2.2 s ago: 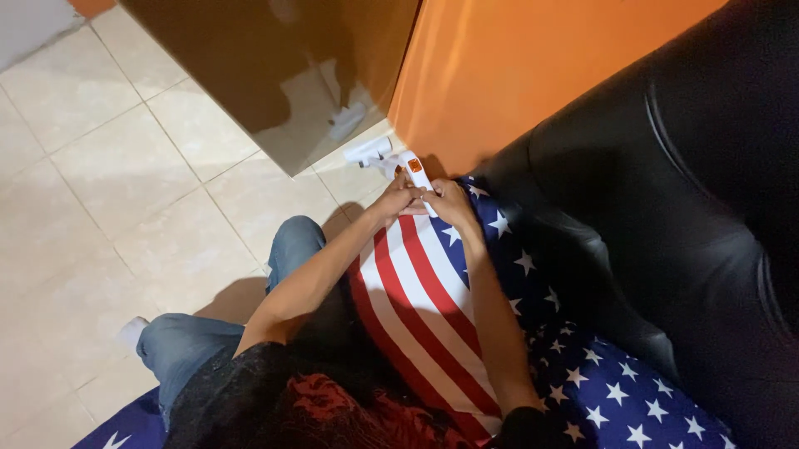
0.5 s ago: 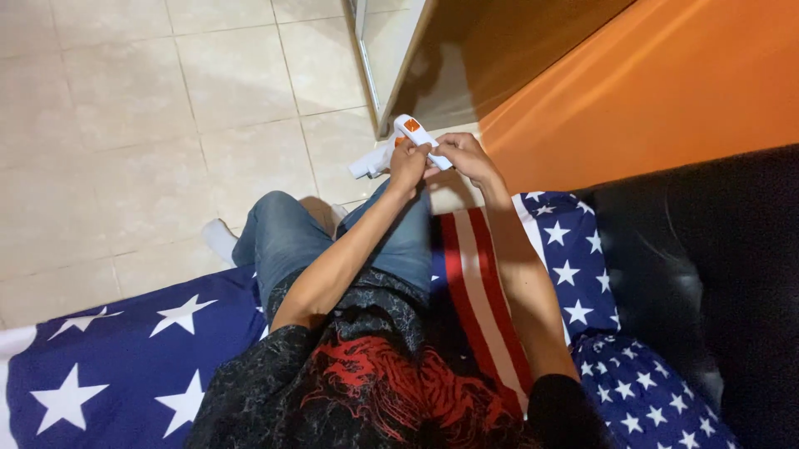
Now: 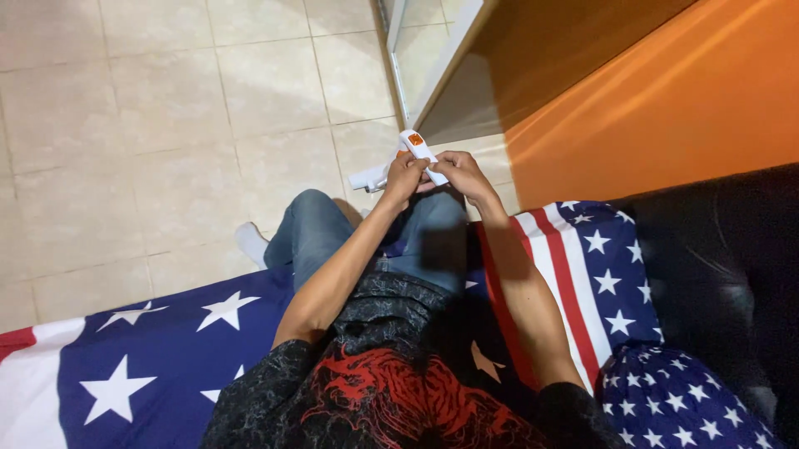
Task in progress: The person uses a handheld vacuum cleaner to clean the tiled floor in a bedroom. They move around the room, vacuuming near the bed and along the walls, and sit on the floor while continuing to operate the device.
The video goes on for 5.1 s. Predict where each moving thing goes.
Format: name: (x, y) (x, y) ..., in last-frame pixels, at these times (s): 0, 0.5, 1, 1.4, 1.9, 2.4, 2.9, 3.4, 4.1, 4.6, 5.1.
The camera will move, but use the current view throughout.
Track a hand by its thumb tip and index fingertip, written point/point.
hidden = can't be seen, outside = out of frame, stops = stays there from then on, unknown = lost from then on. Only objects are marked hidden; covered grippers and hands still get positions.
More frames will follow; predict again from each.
white and orange stick vacuum cleaner: (411, 147) (397, 164) (394, 166) (388, 167) (391, 175) (391, 146) (389, 154) (393, 163) (387, 150) (376, 154) (375, 161)
left hand: (428, 158)/(424, 154) (406, 182)/(405, 176) (400, 188)/(397, 179) (394, 188)/(391, 184) (400, 195)/(398, 192) (402, 160)/(398, 163) (398, 170)/(394, 168) (403, 172)/(399, 172) (403, 163)/(397, 161) (391, 170)/(385, 167) (390, 176)/(384, 172)
right hand: (432, 166)/(428, 164) (408, 188)/(409, 184) (400, 195)/(404, 191) (392, 200)/(398, 200) (396, 207)/(400, 210) (399, 168)/(401, 177) (397, 176)/(400, 185) (406, 182)/(404, 190) (397, 172)/(396, 177) (385, 181)/(386, 183) (385, 186)/(385, 191)

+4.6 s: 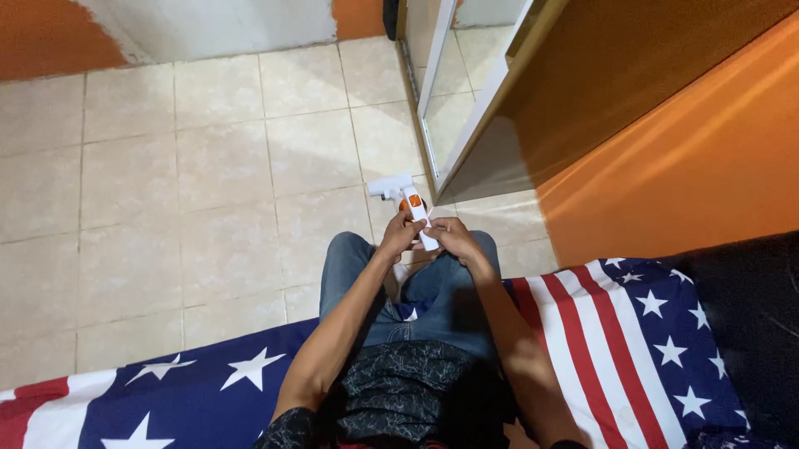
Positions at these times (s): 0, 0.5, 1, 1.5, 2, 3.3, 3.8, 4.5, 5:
left hand: (427, 219)/(420, 217) (425, 225)/(419, 221) (420, 229)/(414, 226) (420, 227)/(415, 223) (413, 222)/(408, 219) (415, 231)/(409, 228) stops

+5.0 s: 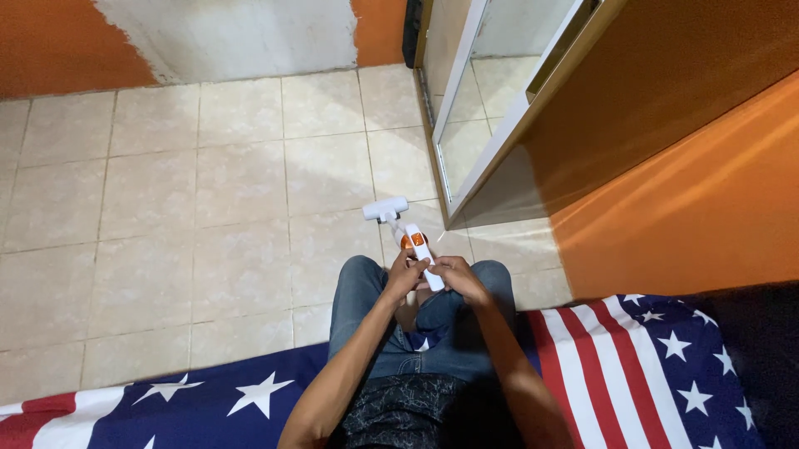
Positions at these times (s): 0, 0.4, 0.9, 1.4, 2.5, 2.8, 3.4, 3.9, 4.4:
white and orange stick vacuum cleaner: (413, 238) (413, 238) (413, 239) (413, 239) (414, 239) (414, 237) (407, 224) (399, 202) (402, 207)
left hand: (428, 258)/(421, 253) (427, 259)/(421, 254) (428, 258)/(421, 253) (428, 259)/(421, 255) (428, 260)/(424, 256) (428, 258)/(424, 254) (422, 244)/(418, 240) (413, 225)/(409, 222) (414, 229)/(411, 225)
right hand: (428, 267)/(427, 269) (428, 268)/(427, 270) (429, 268)/(427, 270) (428, 268)/(427, 271) (426, 269)/(427, 272) (426, 267)/(426, 270) (416, 255)/(418, 258) (411, 234)/(413, 239) (414, 239)/(417, 244)

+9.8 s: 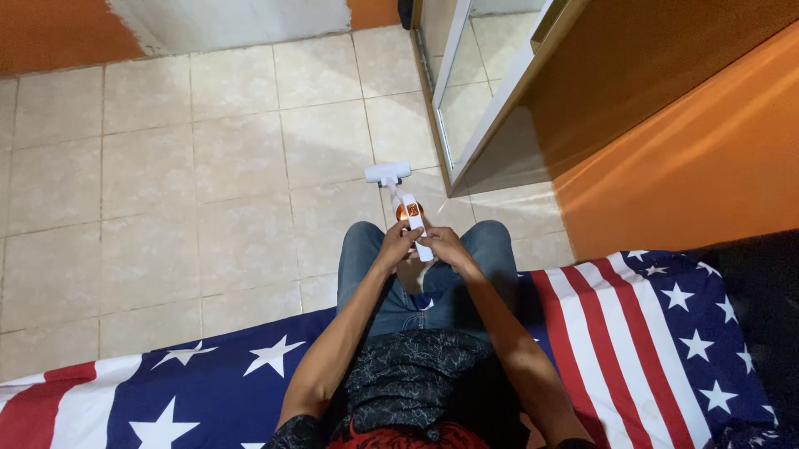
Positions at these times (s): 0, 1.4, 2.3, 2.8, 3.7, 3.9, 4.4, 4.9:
white and orange stick vacuum cleaner: (409, 208) (392, 83) (425, 137) (404, 98) (335, 61) (331, 61) (336, 54) (333, 65)
left hand: (424, 228)/(421, 227) (407, 96)/(406, 101) (449, 154)/(444, 158) (423, 104)/(421, 112) (359, 66)/(357, 76) (353, 55)/(351, 70) (359, 41)/(355, 56) (353, 48)/(349, 63)
right hand: (414, 239)/(418, 244) (404, 108)/(407, 118) (440, 162)/(439, 162) (422, 122)/(423, 120) (358, 59)/(362, 65) (358, 59)/(360, 64) (367, 51)/(364, 56) (365, 59)/(359, 65)

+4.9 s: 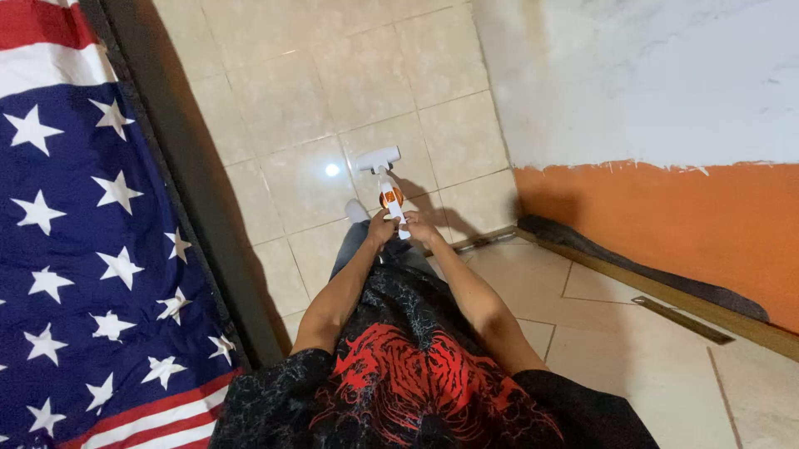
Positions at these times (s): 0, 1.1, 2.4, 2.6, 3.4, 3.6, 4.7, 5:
white and orange stick vacuum cleaner: (390, 196) (427, 178) (468, 180) (466, 180) (461, 181) (460, 178) (470, 146) (467, 111)
left hand: (400, 216)/(395, 209) (435, 198)/(431, 195) (480, 202)/(473, 197) (482, 199)/(473, 193) (469, 204)/(462, 198) (468, 202)/(461, 195) (478, 168)/(471, 160) (479, 135)/(474, 128)
right hand: (396, 225)/(398, 217) (427, 209)/(431, 205) (475, 211)/(477, 204) (475, 211)/(477, 204) (472, 216)/(470, 206) (472, 211)/(470, 201) (478, 177)/(478, 171) (476, 142)/(476, 137)

